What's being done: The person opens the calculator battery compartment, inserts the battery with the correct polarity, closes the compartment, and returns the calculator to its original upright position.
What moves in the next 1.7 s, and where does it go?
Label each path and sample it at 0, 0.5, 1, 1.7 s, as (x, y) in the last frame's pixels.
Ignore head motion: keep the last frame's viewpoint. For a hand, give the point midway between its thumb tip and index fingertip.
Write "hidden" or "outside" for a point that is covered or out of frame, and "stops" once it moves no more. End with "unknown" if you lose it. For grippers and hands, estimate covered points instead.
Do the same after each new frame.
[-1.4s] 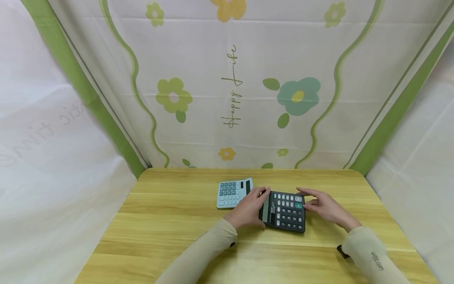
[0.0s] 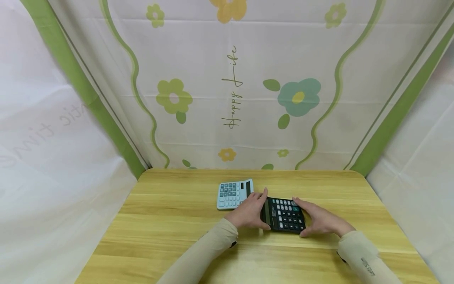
black calculator: (284, 215) (280, 210) (276, 200) (274, 196)
left hand: (271, 210) (268, 206) (260, 195) (258, 196)
right hand: (298, 217) (296, 212) (291, 203) unknown

